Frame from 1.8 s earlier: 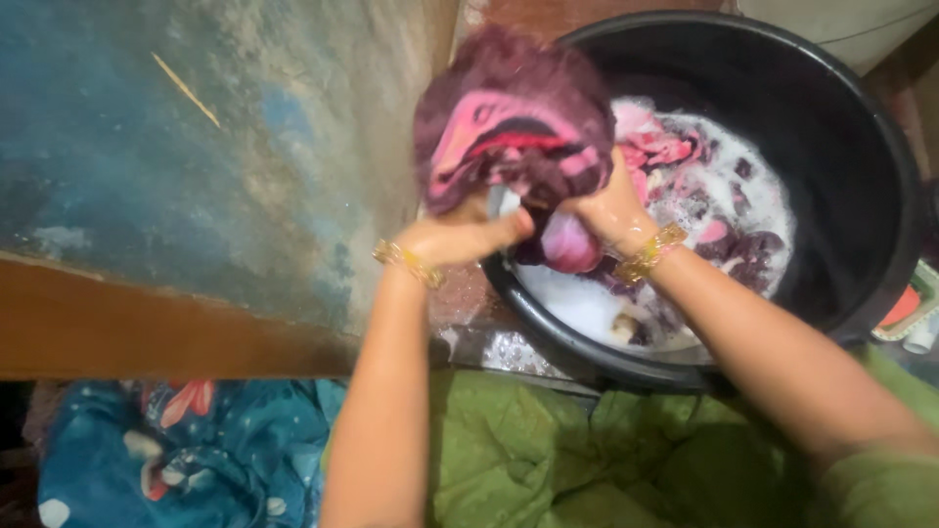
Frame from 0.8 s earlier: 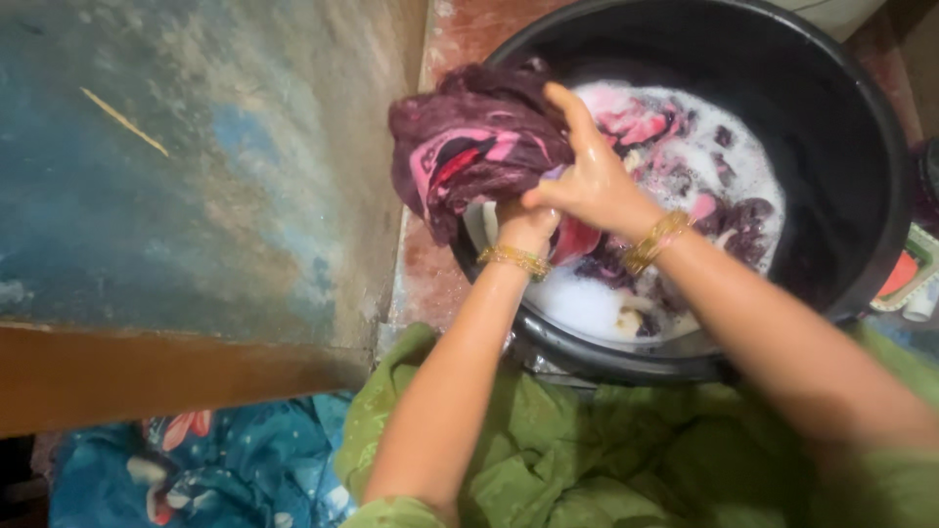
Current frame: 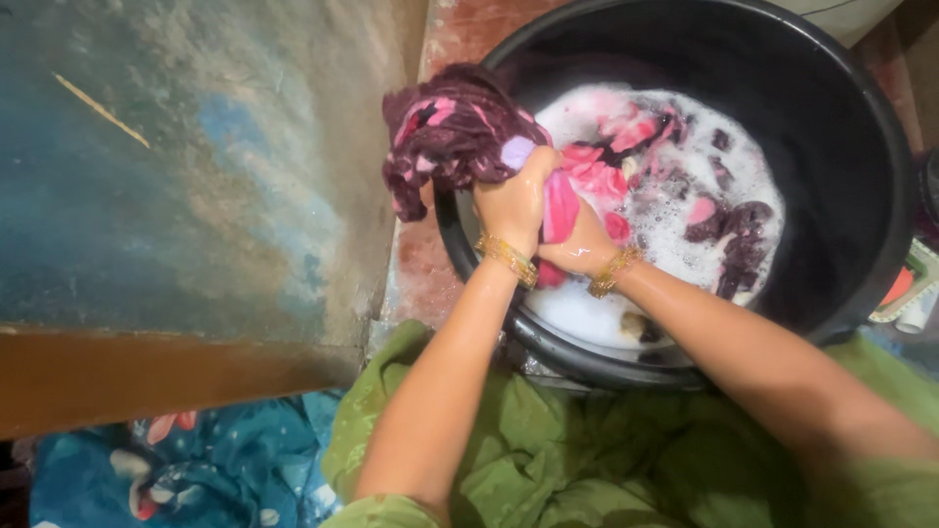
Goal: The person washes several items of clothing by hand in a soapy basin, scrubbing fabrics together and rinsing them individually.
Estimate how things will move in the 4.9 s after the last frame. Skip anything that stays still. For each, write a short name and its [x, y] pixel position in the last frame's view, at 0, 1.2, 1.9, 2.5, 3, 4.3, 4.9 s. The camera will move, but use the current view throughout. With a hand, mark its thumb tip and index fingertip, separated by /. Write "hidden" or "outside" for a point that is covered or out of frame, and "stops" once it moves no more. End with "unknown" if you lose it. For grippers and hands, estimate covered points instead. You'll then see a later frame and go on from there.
pink and maroon patterned cloth: [499, 158] [416, 159] [484, 149] [489, 156] [473, 169] [505, 158] [498, 158]
left hand: [551, 155]/[543, 153] [368, 88]/[376, 81] [526, 109]/[526, 107] [523, 124]/[514, 116] [411, 118]/[449, 126] [559, 140]/[554, 148] [587, 257]/[557, 204]
right hand: [522, 246]/[533, 188] [599, 139]/[591, 124] [522, 281]/[517, 211] [519, 266]/[507, 230] [532, 247]/[545, 169] [566, 174]/[560, 181] [539, 134]/[534, 144]

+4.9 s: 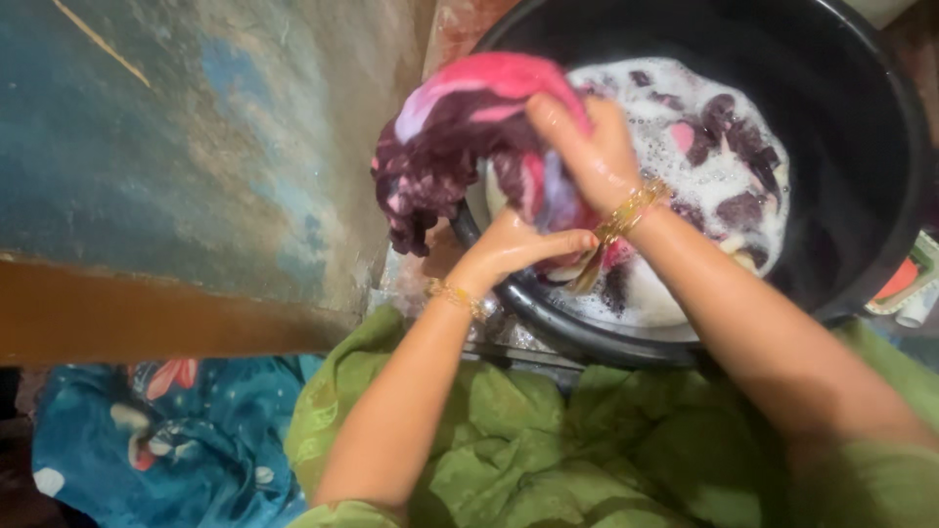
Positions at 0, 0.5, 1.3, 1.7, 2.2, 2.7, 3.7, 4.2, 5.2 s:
pink and maroon patterned cloth: [491, 139] [493, 187] [512, 198] [497, 190] [494, 188] [489, 197] [512, 191] [481, 175] [513, 190]
left hand: [581, 246]/[554, 190] [540, 174]/[543, 177] [534, 171]/[528, 169] [525, 154]/[520, 159] [513, 153]/[518, 159] [527, 164]/[525, 167] [589, 213]/[594, 197] [534, 137]/[531, 141] [553, 206]/[552, 207]
right hand: [532, 114]/[529, 126] [516, 260]/[542, 142] [535, 260]/[530, 233] [543, 245]/[549, 184] [507, 218]/[553, 152] [539, 256]/[511, 233] [551, 149]/[553, 67] [520, 201]/[546, 157] [595, 295]/[555, 246]

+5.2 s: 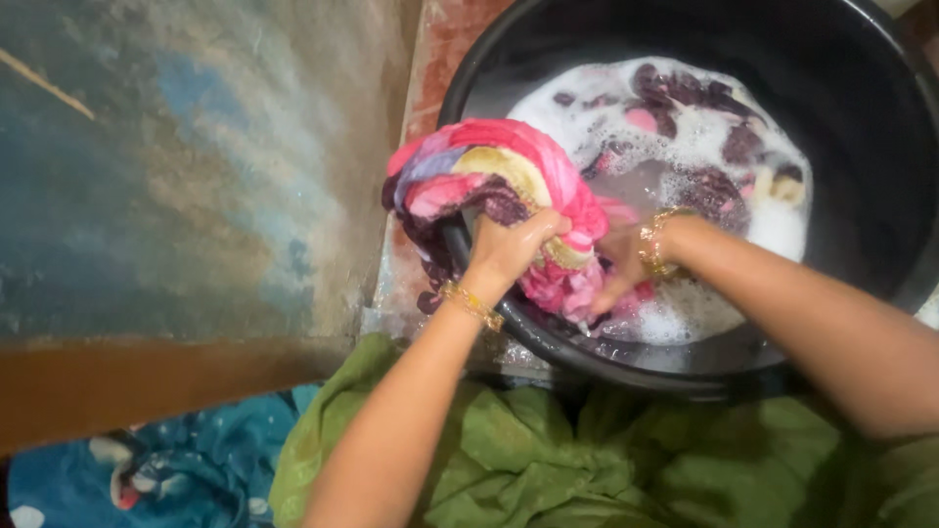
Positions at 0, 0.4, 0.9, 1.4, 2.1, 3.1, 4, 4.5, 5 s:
pink and maroon patterned cloth: [514, 198] [505, 176] [521, 189] [523, 190] [548, 149] [571, 244] [511, 198] [518, 182] [526, 189]
left hand: [558, 219]/[556, 219] [558, 206]/[554, 210] [565, 205]/[559, 207] [571, 199]/[561, 191] [554, 104]/[560, 96] [645, 340]/[637, 339] [477, 137]/[504, 137] [516, 137]/[532, 136] [573, 201]/[578, 184]
right hand: [605, 303]/[561, 251] [582, 200]/[607, 154] [577, 279]/[565, 246] [633, 210]/[639, 196] [584, 272]/[678, 171] [584, 262]/[582, 234] [522, 253]/[604, 162] [542, 231]/[534, 204] [583, 304]/[573, 296]

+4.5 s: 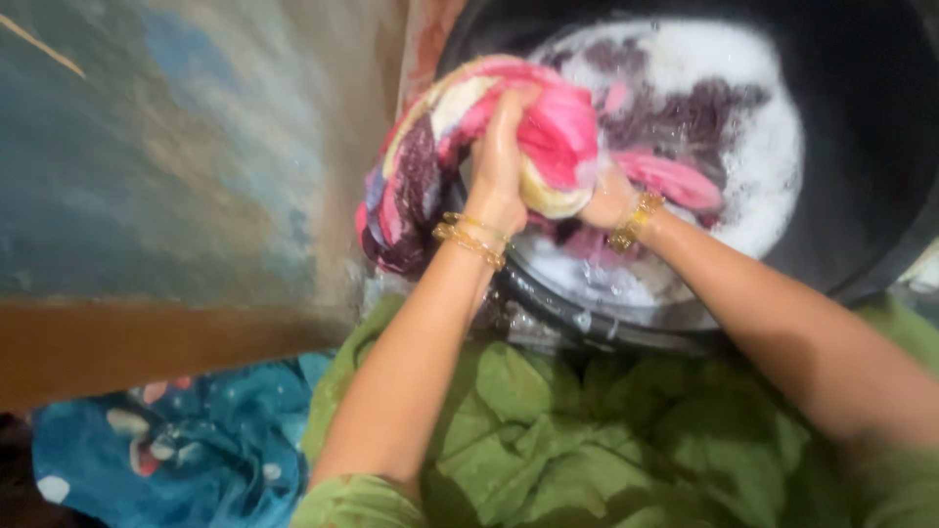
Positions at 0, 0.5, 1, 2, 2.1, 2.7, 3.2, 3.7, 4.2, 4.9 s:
pink and maroon patterned cloth: [521, 139] [528, 148] [535, 147] [557, 111] [543, 121] [533, 98] [522, 96] [521, 99] [550, 110] [521, 92]
left hand: [521, 90]/[536, 91] [576, 156]/[581, 141] [580, 160]/[585, 142] [677, 228]/[667, 171] [663, 210]/[652, 168] [623, 89]/[611, 82] [628, 109]/[619, 100] [610, 108]/[606, 98] [687, 219]/[674, 163] [628, 95]/[615, 88]
right hand: [544, 190]/[536, 163] [583, 265]/[574, 257] [594, 273]/[588, 268] [663, 71]/[616, 112] [636, 114]/[613, 110] [582, 169]/[676, 103] [567, 179]/[572, 155] [570, 218]/[559, 183] [638, 169]/[662, 41] [579, 225]/[665, 82]

